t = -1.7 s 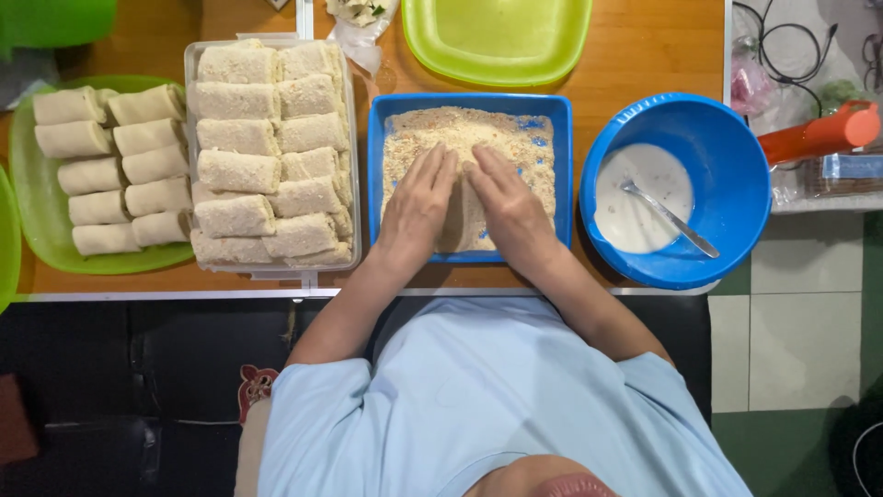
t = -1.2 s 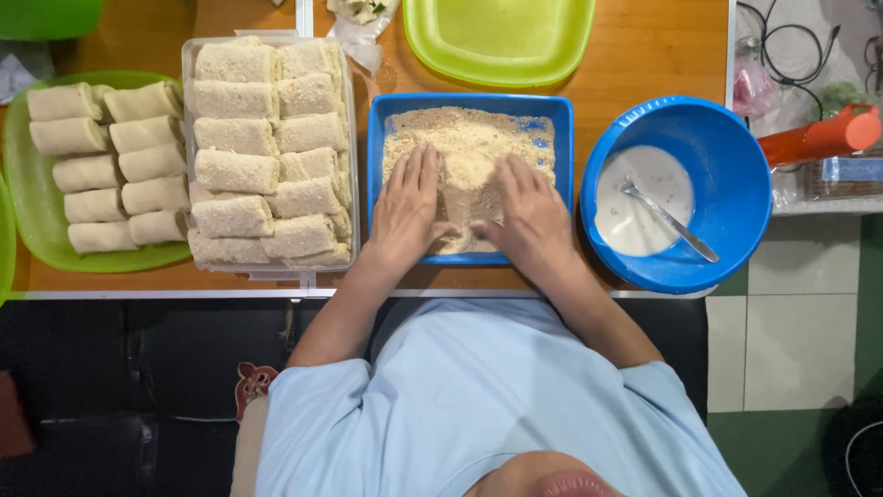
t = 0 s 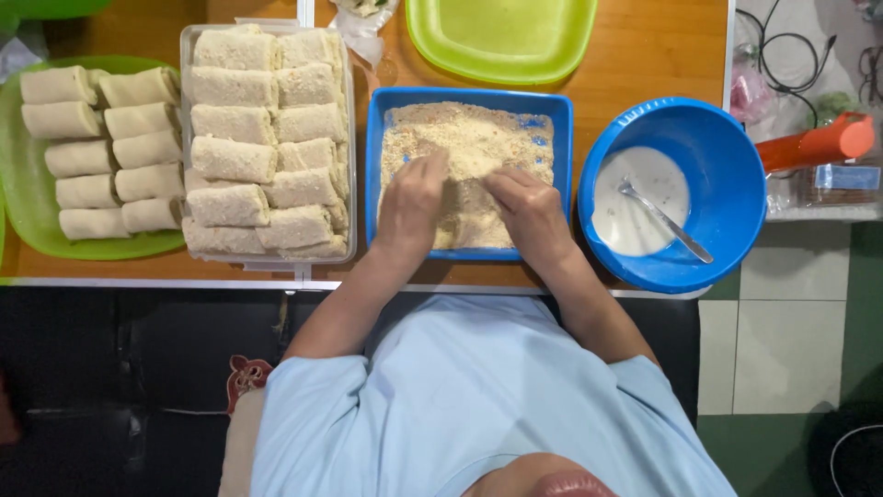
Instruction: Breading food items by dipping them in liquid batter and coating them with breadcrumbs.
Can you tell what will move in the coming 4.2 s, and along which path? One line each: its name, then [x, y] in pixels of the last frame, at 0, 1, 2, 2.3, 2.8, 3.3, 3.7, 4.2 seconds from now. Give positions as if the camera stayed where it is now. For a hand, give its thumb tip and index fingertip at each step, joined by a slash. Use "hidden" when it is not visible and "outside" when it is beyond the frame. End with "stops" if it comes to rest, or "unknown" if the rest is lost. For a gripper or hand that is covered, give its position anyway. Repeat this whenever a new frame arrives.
left hand: [433, 177]/[440, 158] [447, 222]/[435, 128] [458, 196]/[463, 149] [461, 180]/[442, 132] [452, 153]/[439, 108] [460, 173]/[469, 133] [456, 191]/[460, 143] [451, 197]/[456, 124]
right hand: [489, 193]/[485, 182] [479, 228]/[507, 158] [489, 197]/[487, 159] [484, 191]/[487, 151] [454, 136]/[469, 108] [476, 167]/[474, 148] [464, 206]/[472, 150] [450, 219]/[461, 159]

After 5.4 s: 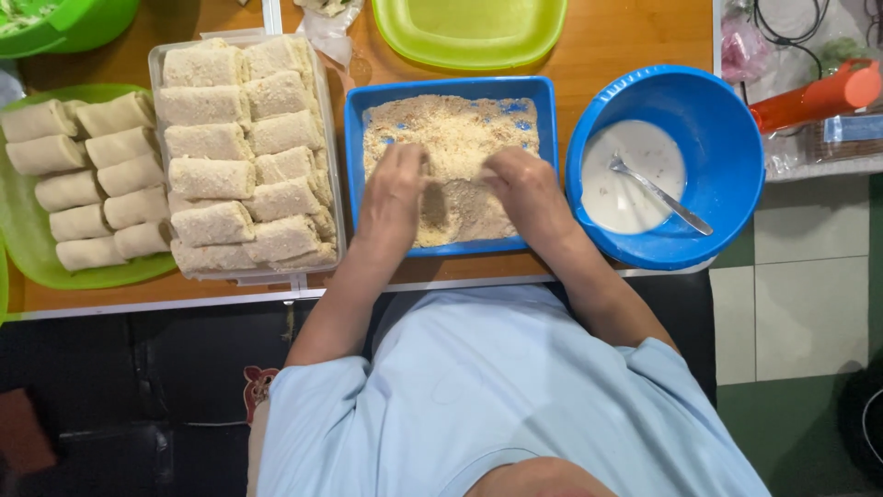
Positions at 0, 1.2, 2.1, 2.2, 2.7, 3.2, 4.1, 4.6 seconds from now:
left hand: [421, 175]/[420, 157] [412, 204]/[413, 164] [442, 200]/[429, 157] [441, 206]/[423, 160] [441, 215]/[421, 162] [430, 233]/[413, 164] [427, 190]/[437, 149] [429, 199]/[430, 133]
right hand: [484, 179]/[486, 167] [493, 205]/[494, 170] [478, 201]/[479, 154] [474, 207]/[484, 152] [469, 220]/[488, 157] [479, 225]/[494, 162] [459, 206]/[446, 165] [449, 216]/[440, 172]

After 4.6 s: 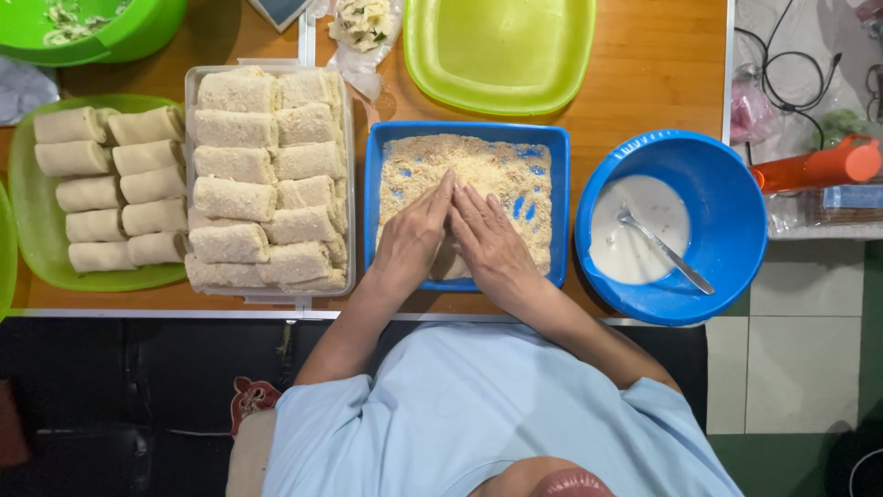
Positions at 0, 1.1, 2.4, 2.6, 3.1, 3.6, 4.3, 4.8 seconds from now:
left hand: [439, 227]/[448, 167] [433, 239]/[440, 184] stops

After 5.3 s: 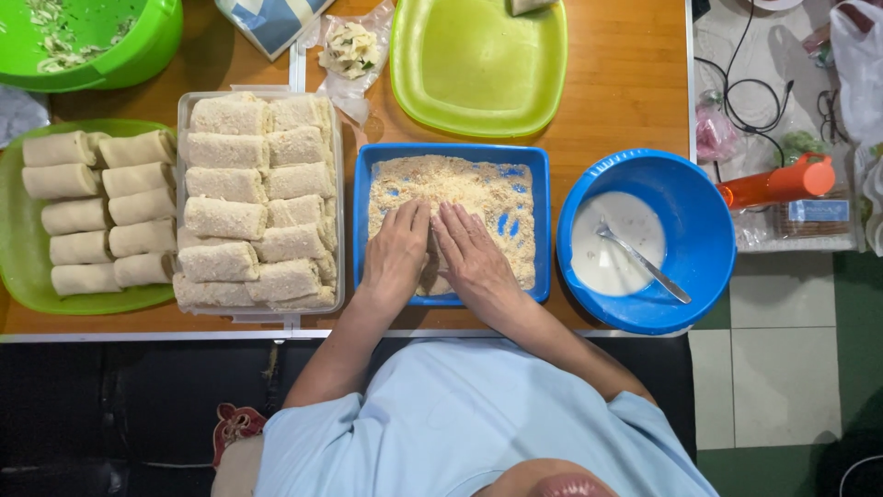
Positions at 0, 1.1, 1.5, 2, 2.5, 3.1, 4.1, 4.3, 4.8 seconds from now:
left hand: [417, 253]/[423, 200] [418, 252]/[424, 203] [415, 248]/[423, 208] [418, 250]/[424, 208] [415, 249]/[424, 204] [416, 249]/[423, 207] [404, 228]/[414, 210] [402, 235]/[413, 203] [393, 249]/[402, 227]
right hand: [444, 271]/[437, 216] [443, 268]/[436, 215] [444, 268]/[435, 215] [445, 269]/[436, 215] [443, 268]/[436, 215] [444, 268]/[435, 214] [462, 261]/[454, 222] [472, 267]/[463, 248] [487, 266]/[481, 258]

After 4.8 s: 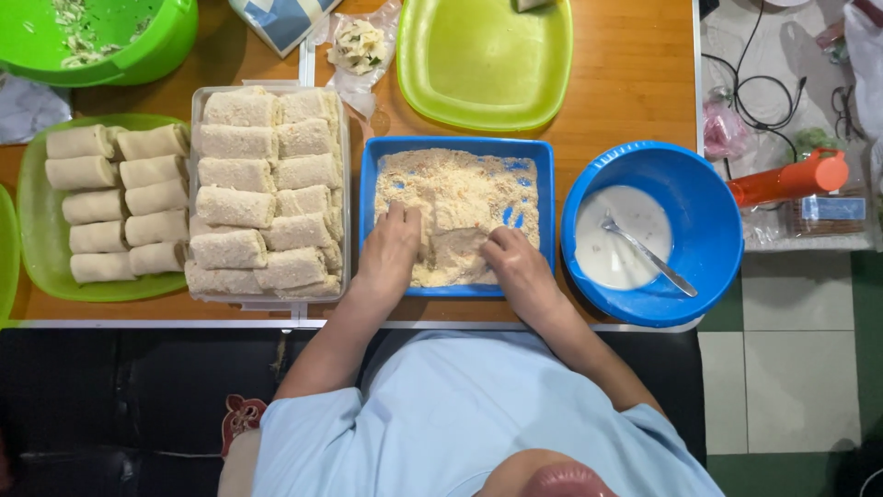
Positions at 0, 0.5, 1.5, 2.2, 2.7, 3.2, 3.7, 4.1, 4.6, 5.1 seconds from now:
left hand: [398, 243]/[408, 222] [428, 218]/[440, 191] [408, 252]/[410, 209] [423, 221]/[431, 198] [429, 225]/[438, 191] [435, 236]/[435, 191] [421, 266]/[405, 200] [423, 275]/[407, 222] [410, 249]/[414, 228] [437, 222]/[444, 186]
right hand: [490, 261]/[484, 253] [478, 237]/[466, 222] [484, 278]/[491, 210] [476, 234]/[466, 223] [457, 252]/[451, 200] [454, 256]/[452, 200] [483, 279]/[493, 237] [480, 278]/[483, 251] [441, 267]/[437, 255] [471, 227]/[454, 198]

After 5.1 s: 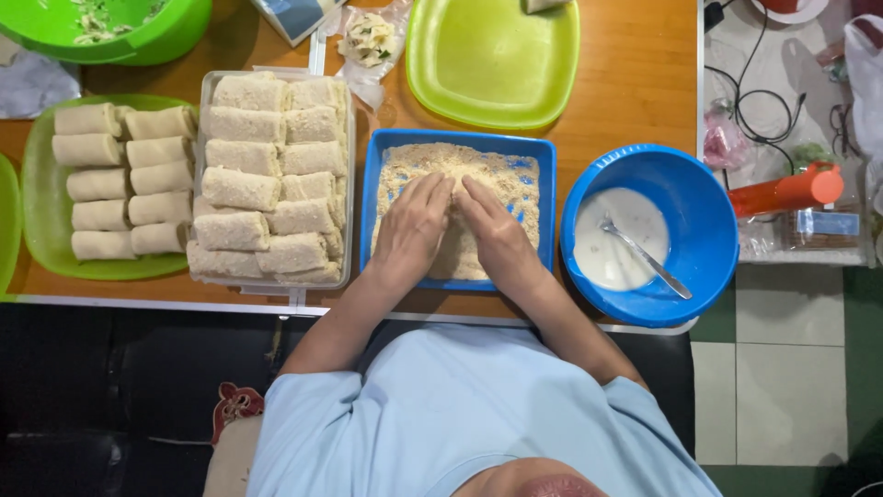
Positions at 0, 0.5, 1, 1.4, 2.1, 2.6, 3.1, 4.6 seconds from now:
left hand: [440, 214]/[449, 177] [445, 235]/[449, 185] [452, 224]/[451, 202] [444, 217]/[448, 203] [451, 207]/[439, 171] [443, 242]/[453, 192] [452, 233]/[449, 200] [438, 246]/[455, 191]
right hand: [474, 220]/[458, 190] [464, 239]/[467, 189] [472, 229]/[468, 195] [464, 235]/[463, 205] [457, 206]/[463, 176] [461, 244]/[455, 210] [467, 235]/[464, 202] [472, 250]/[461, 210]

